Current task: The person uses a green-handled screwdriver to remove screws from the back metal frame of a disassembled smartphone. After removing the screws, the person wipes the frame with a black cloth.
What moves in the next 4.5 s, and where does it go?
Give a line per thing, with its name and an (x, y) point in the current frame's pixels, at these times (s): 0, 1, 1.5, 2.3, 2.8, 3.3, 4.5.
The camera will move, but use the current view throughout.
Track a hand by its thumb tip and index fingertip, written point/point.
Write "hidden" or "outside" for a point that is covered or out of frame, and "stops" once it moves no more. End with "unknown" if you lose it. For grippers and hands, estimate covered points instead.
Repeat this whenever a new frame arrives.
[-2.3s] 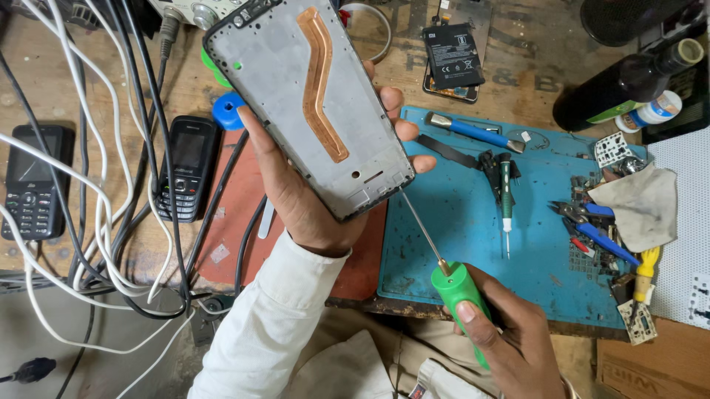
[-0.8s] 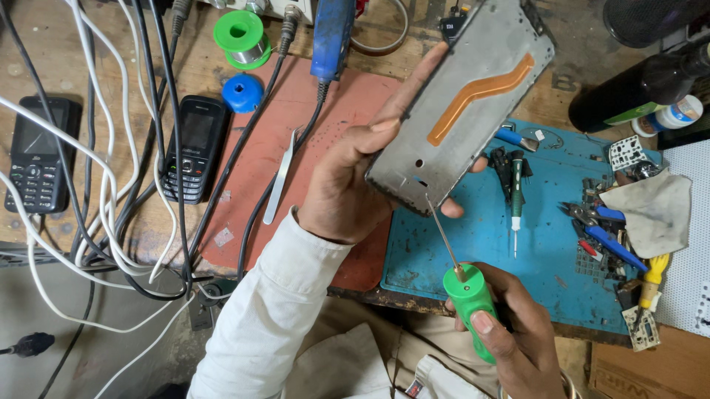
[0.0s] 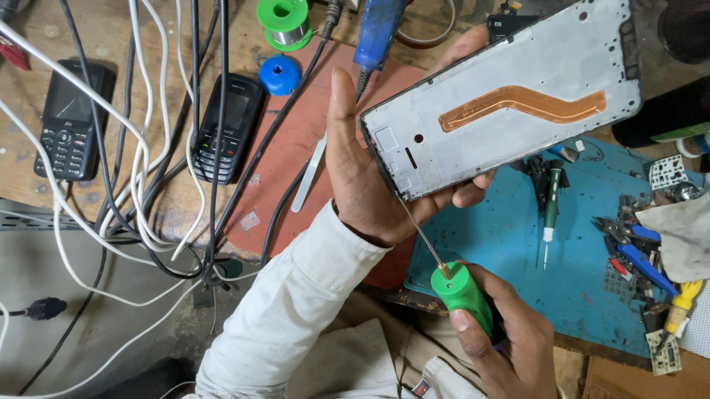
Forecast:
smartphone metal frame with copper strip: (501, 102) (494, 103) (495, 103) (490, 102) (486, 110) (516, 74) (506, 95)
green-handled screwdriver: (460, 296) (461, 298) (463, 298) (469, 299) (474, 304) (476, 308) (497, 314)
left hand: (321, 77)/(463, 55) (287, 94)/(454, 58) (285, 95)/(452, 61) (279, 94)/(451, 52) (298, 108)/(448, 51) (416, 131)/(435, 102) (436, 130)/(450, 116)
right hand: (460, 310)/(464, 270) (462, 311)/(458, 279) (462, 311)/(459, 282) (467, 313)/(462, 281) (472, 319)/(461, 293) (474, 323)/(461, 293) (498, 328)/(483, 290)

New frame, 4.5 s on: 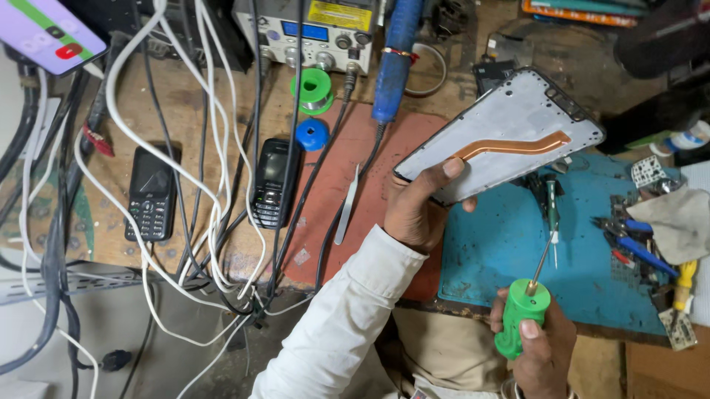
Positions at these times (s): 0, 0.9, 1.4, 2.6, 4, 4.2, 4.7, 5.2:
smartphone metal frame with copper strip: (501, 139) (527, 150) (519, 159) (481, 140) (484, 143) (486, 144) stops
green-handled screwdriver: (524, 310) (541, 319) (505, 298) (475, 288) stops
left hand: (454, 168)/(462, 157) (408, 147)/(476, 142) (406, 147)/(472, 139) (332, 161)/(427, 130) (336, 158)/(438, 134) (339, 159)/(441, 135) (339, 157)/(442, 131) (338, 153)/(441, 136)
right hand: (527, 321)/(508, 292) (553, 346)/(518, 302) (509, 309)/(495, 278) (469, 297)/(474, 266) stops

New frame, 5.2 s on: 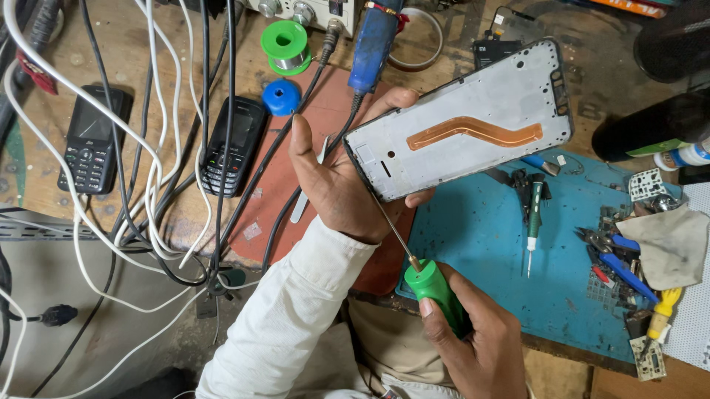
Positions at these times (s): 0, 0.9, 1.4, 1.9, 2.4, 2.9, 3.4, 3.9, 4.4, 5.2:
smartphone metal frame with copper strip: (461, 122) (477, 145) (488, 155) (495, 162) (499, 167) (501, 170) (504, 176) (507, 176) (506, 182) (493, 164)
left hand: (282, 116)/(404, 109) (304, 125)/(433, 123) (318, 128)/(444, 138) (328, 126)/(459, 140) (333, 128)/(460, 150) (341, 130)/(464, 155) (346, 129)/(470, 156) (352, 132)/(470, 157) (352, 135)/(472, 160) (333, 130)/(451, 143)

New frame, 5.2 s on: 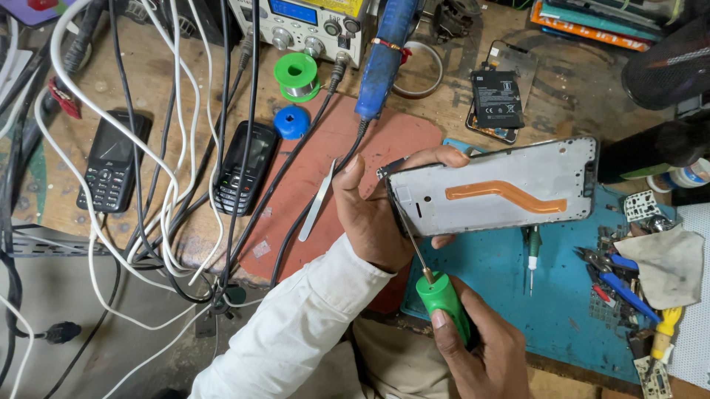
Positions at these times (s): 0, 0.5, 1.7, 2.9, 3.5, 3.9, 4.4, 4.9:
smartphone metal frame with copper strip: (494, 187) (477, 158) (487, 148) (456, 123) (450, 120) (456, 125) (452, 116) (413, 148)
green-handled screwdriver: (439, 300) (437, 300) (438, 301) (434, 300) (433, 301) (431, 302) (443, 310) (470, 314)
left hand: (344, 155)/(454, 167) (322, 152)/(430, 146) (318, 154)/(420, 152) (284, 153)/(385, 159) (282, 154)/(379, 153) (287, 156)/(387, 158) (362, 143)/(397, 108) (386, 193)/(429, 108)
right hand: (440, 311)/(444, 276) (435, 309)/(442, 279) (440, 312)/(444, 284) (433, 309)/(437, 279) (431, 309)/(437, 281) (429, 309)/(435, 279) (445, 322)/(446, 286) (484, 322)/(466, 289)

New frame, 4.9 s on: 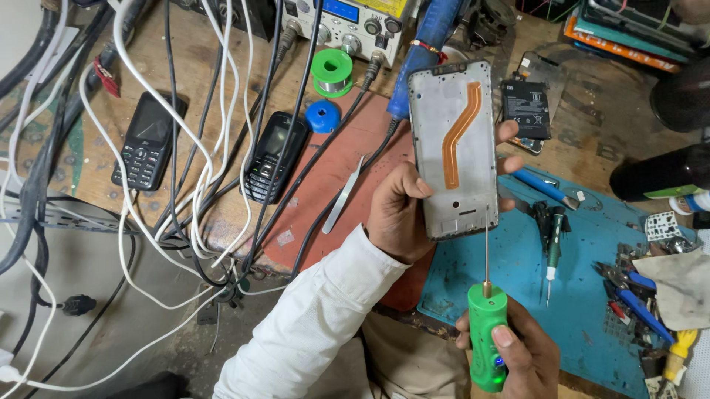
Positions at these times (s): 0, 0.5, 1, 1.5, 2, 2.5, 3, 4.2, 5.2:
smartphone metal frame with copper strip: (455, 149) (430, 145) (402, 140) (404, 143) (407, 144) (424, 148) (429, 155) (429, 156) (448, 164)
green-handled screwdriver: (487, 318) (444, 334) (430, 340) (429, 338) (428, 337) (430, 337) (429, 333) (426, 328) (430, 312)
left hand: (427, 189)/(471, 111) (361, 132)/(451, 127) (318, 142)/(435, 119) (314, 143)/(436, 131) (318, 146)/(446, 133) (335, 147)/(465, 143) (345, 149)/(474, 146) (354, 151)/(472, 153) (370, 155)/(496, 155)
right hand: (502, 327)/(483, 294) (453, 345)/(448, 301) (437, 347)/(430, 308) (440, 347)/(430, 302) (439, 343)/(428, 297) (438, 340)/(429, 294) (438, 338)/(429, 291) (435, 331)/(424, 286) (442, 325)/(419, 273)

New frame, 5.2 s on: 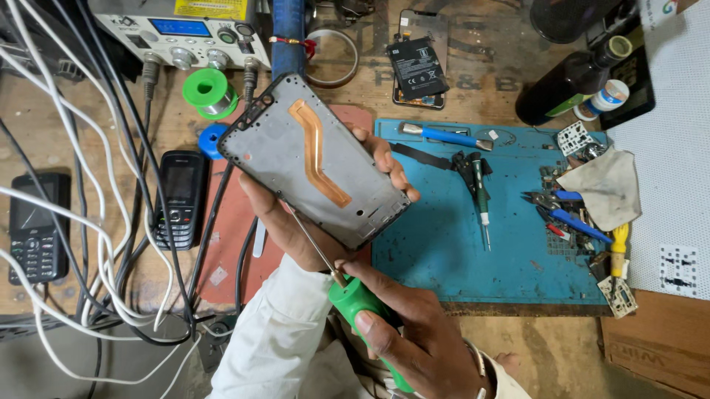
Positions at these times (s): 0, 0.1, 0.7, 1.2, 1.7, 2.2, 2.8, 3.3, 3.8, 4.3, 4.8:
smartphone metal frame with copper strip: (314, 162) (318, 163) (302, 159) (306, 160) (289, 158) (281, 160) (284, 160) (286, 162) stops
green-handled screwdriver: (358, 307) (356, 307) (401, 331) (364, 312) (376, 323) (388, 333) (373, 319) (367, 316) (365, 315) stops
left hand: (231, 179)/(357, 137) (231, 181)/(357, 142) (220, 168)/(342, 143) (228, 174)/(343, 147) (211, 167)/(328, 142) (196, 173)/(320, 143) (205, 177)/(320, 142) (208, 175)/(322, 143) (210, 174)/(325, 142) (213, 181)/(328, 148) (215, 184)/(332, 153)
right hand: (365, 318)/(344, 270) (366, 316)/(345, 265) (407, 330)/(391, 289) (365, 319)/(359, 269) (381, 331)/(375, 282) (391, 340)/(385, 290) (375, 325)/(369, 276) (370, 321)/(362, 275) (368, 319)/(360, 273) stops

